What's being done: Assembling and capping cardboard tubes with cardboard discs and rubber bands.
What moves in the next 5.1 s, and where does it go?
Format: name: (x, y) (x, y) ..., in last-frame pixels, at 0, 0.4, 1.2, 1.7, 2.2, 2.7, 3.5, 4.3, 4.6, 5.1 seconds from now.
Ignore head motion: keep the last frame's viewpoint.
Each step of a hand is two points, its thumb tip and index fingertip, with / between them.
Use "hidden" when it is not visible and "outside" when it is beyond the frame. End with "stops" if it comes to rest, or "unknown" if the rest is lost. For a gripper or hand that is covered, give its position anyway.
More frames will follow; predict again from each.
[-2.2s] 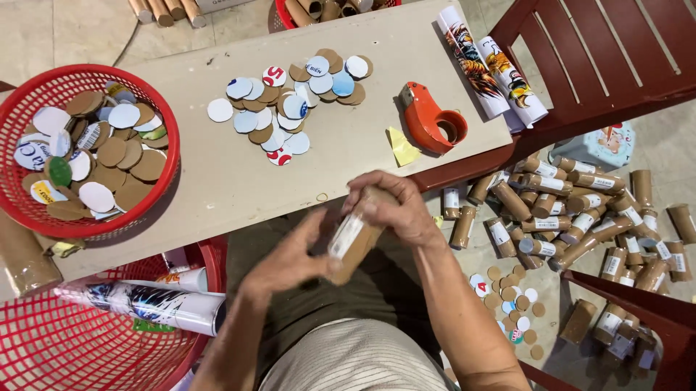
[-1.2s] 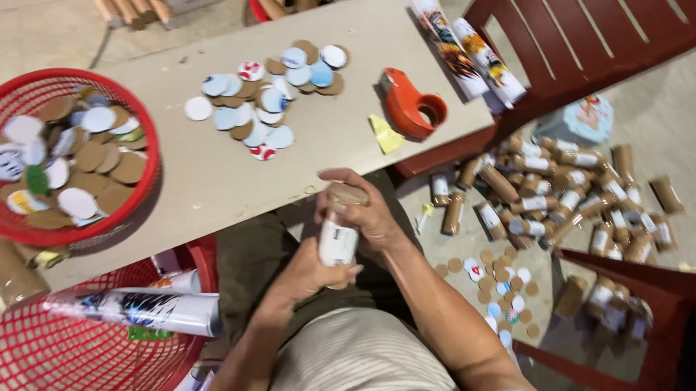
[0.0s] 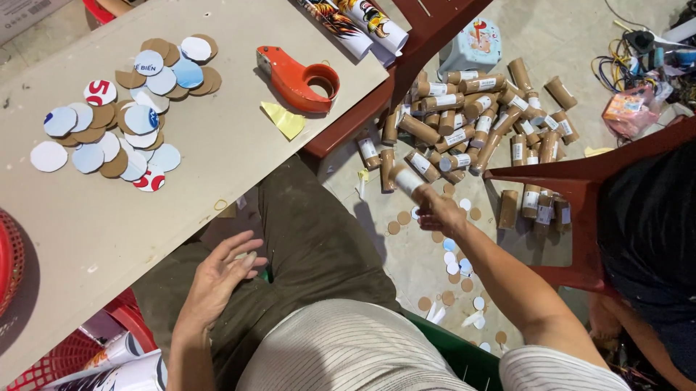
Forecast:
cardboard tube with white label: (413, 185) (420, 170) (428, 171) stops
red plastic basket of discs: (9, 261) (9, 261) (9, 261) (9, 261) (9, 261) (9, 261) (9, 261) (9, 261) (9, 261) outside
few brown cardboard discs: hidden hidden hidden hidden hidden outside (120, 294) (114, 311) (40, 327) (50, 333)
left hand: (252, 256)/(249, 236) outside/(312, 305) (349, 300)/(327, 248) (183, 267)/(159, 257) outside outside (116, 298)/(141, 276) (116, 301)/(142, 290) (40, 319)/(62, 299) (48, 323)/(63, 302)
right hand: (423, 188)/(420, 204) (425, 172)/(430, 186) (395, 187)/(407, 171) (282, 205)/(279, 185) (220, 260)/(209, 240) (244, 265)/(241, 245) (223, 253)/(209, 223) (142, 222)/(156, 242) outside (48, 222)/(62, 199)

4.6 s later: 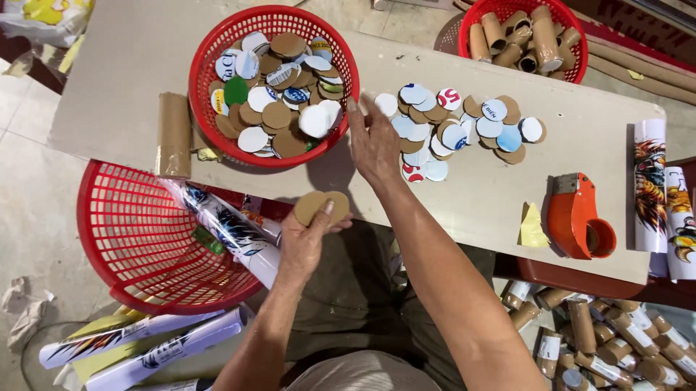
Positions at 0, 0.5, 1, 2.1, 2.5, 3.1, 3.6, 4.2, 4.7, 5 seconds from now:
red plastic basket of discs: (274, 87) (316, 109) (360, 128) (355, 121) stops
few brown cardboard discs: (322, 209) (331, 221) (371, 203) (353, 192) hidden hidden hidden hidden hidden hidden
handful of cardboard discs: (502, 127) (502, 127) (502, 127) (502, 127) (502, 127) (498, 136) (483, 171) (484, 174) (537, 168) (522, 184)
left hand: (331, 207)/(342, 204) (339, 217)/(349, 210) (375, 206)/(379, 193) (357, 180)/(369, 180) (369, 150)/(353, 136) (366, 206)/(367, 185) (411, 301)/(404, 283) (405, 285)/(398, 278) (410, 266)/(412, 266) (420, 212)/(437, 216)
right hand: (352, 103)/(363, 104) (378, 156)/(387, 147) (420, 195)/(437, 180) (404, 157)/(399, 156) (459, 165)/(462, 158) (465, 149)/(491, 120) (461, 184)/(481, 161) (480, 181)/(491, 178) (543, 165)/(544, 167) (521, 191)/(518, 183)

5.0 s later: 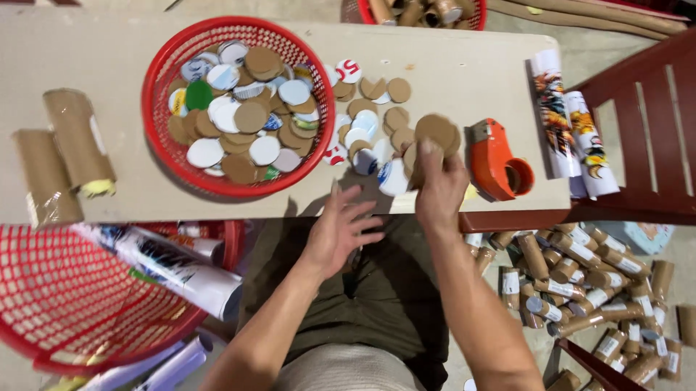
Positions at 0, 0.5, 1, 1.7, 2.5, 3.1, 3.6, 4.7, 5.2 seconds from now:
handful of cardboard discs: (433, 139) (333, 180) (279, 152) (258, 171) (265, 174) (267, 178) (275, 183) (319, 273) (273, 194)
white disc with blue print: hidden hidden hidden hidden hidden hidden (278, 182) (324, 227) (279, 124)
left hand: (335, 190)/(361, 189) (316, 173)/(339, 168) (273, 159)/(283, 151) (250, 154)/(262, 156) (259, 153)/(265, 150) (269, 161)/(269, 158) (262, 163)/(266, 149) (314, 259)/(313, 245) (278, 195)/(270, 174)
right hand: (426, 146)/(425, 139) (342, 187)/(337, 172) (293, 166)/(285, 149) (275, 132)/(280, 142) (273, 160)/(273, 152) (296, 135)/(311, 118) (299, 129)/(299, 131) (334, 217)/(339, 225) (317, 200)/(313, 168)

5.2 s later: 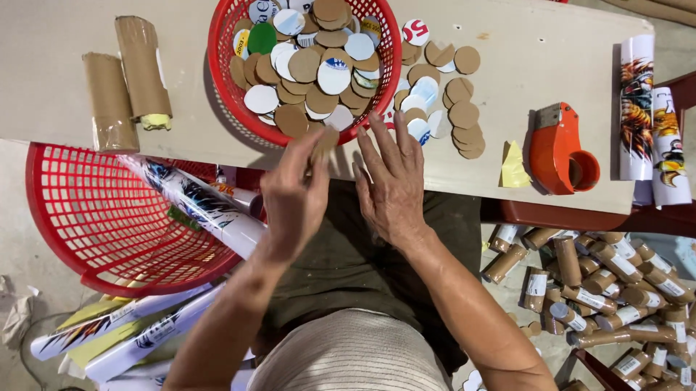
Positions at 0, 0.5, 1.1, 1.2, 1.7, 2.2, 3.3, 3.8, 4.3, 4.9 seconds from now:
stack of brown and white discs: (467, 128) (467, 128) (455, 129) (450, 127) (454, 128) (450, 149) (416, 177) (337, 201) (322, 190) (297, 183)
left hand: (324, 152)/(319, 129) (336, 119)/(331, 100) (361, 210)/(360, 202) (358, 207)/(357, 201) (362, 207)/(359, 202) (364, 207)/(361, 199) (398, 164)/(405, 155) (325, 198)/(341, 189) (316, 187)/(325, 181) (293, 176)/(300, 172)
right hand: (361, 163)/(363, 128) (417, 142)/(436, 121) (450, 131)/(472, 120) (449, 130)/(475, 117) (446, 131)/(468, 127) (443, 154)/(462, 151) (419, 170)/(429, 148) (344, 193)/(342, 171) (340, 181)/(344, 192) (327, 145)/(327, 150)

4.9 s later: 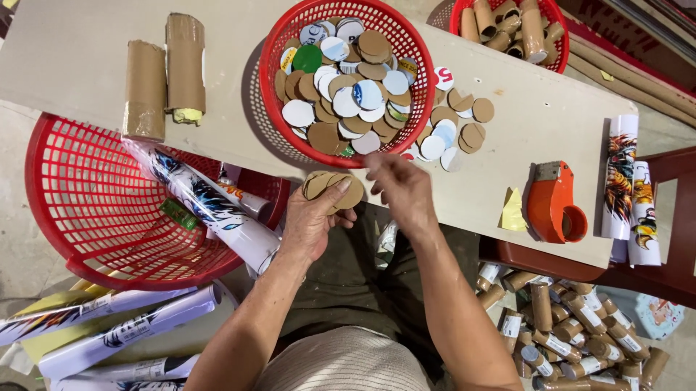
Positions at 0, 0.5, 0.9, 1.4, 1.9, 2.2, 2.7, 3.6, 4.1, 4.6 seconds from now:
stack of brown and white discs: (333, 190) (341, 186) (335, 183) (331, 180) (335, 172) (331, 162) hidden hidden hidden hidden
bunch of brown and white discs: (439, 133) (439, 133) (439, 133) (439, 133) (439, 133) (439, 133) (448, 128) (457, 126) (401, 209) (388, 211)
left hand: (343, 183)/(345, 181) (342, 178)/(353, 172) (330, 168)/(349, 166) (335, 168)/(345, 167) (334, 164)/(343, 163) (329, 157)/(342, 149) (371, 143)/(346, 108) (368, 141)/(349, 109) (386, 190)/(404, 190) (397, 203)/(396, 191)
right hand: (378, 159)/(372, 163) (379, 157)/(373, 153) (375, 158)/(371, 176) (363, 164)/(362, 170) (354, 171)/(354, 169) (389, 141)/(389, 130) (433, 159)/(467, 107) (446, 141)/(467, 122) (406, 214)/(430, 187) (386, 244)/(404, 214)

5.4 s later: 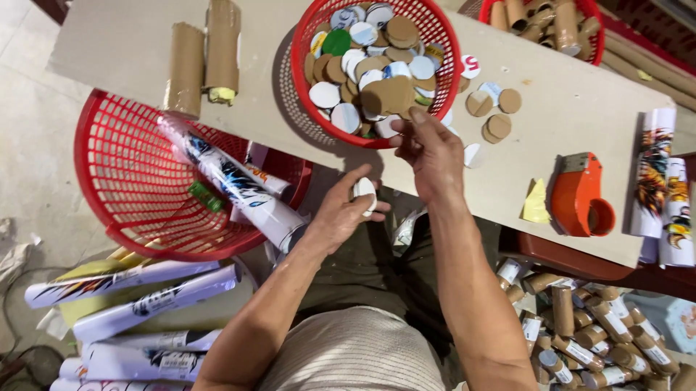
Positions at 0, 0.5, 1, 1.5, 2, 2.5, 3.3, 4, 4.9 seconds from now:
bunch of brown and white discs: (364, 195) (369, 165) (360, 163) (369, 156) (357, 168) (367, 176) (366, 175) (375, 182) hidden
left hand: (374, 196)/(372, 173) (380, 151)/(382, 152) (363, 151)/(368, 136) (362, 135)/(376, 139) (362, 154)/(370, 143) (360, 156)/(377, 150) (368, 157)/(375, 158) (364, 158)/(384, 151) (396, 212)/(404, 217)
right hand: (420, 118)/(411, 120) (392, 159)/(388, 156) (407, 131)/(411, 119) (397, 137)/(393, 148) (380, 163)/(383, 145) (377, 176)/(383, 163) (388, 150)/(384, 153) (387, 182)/(384, 193) (478, 146)/(500, 132)

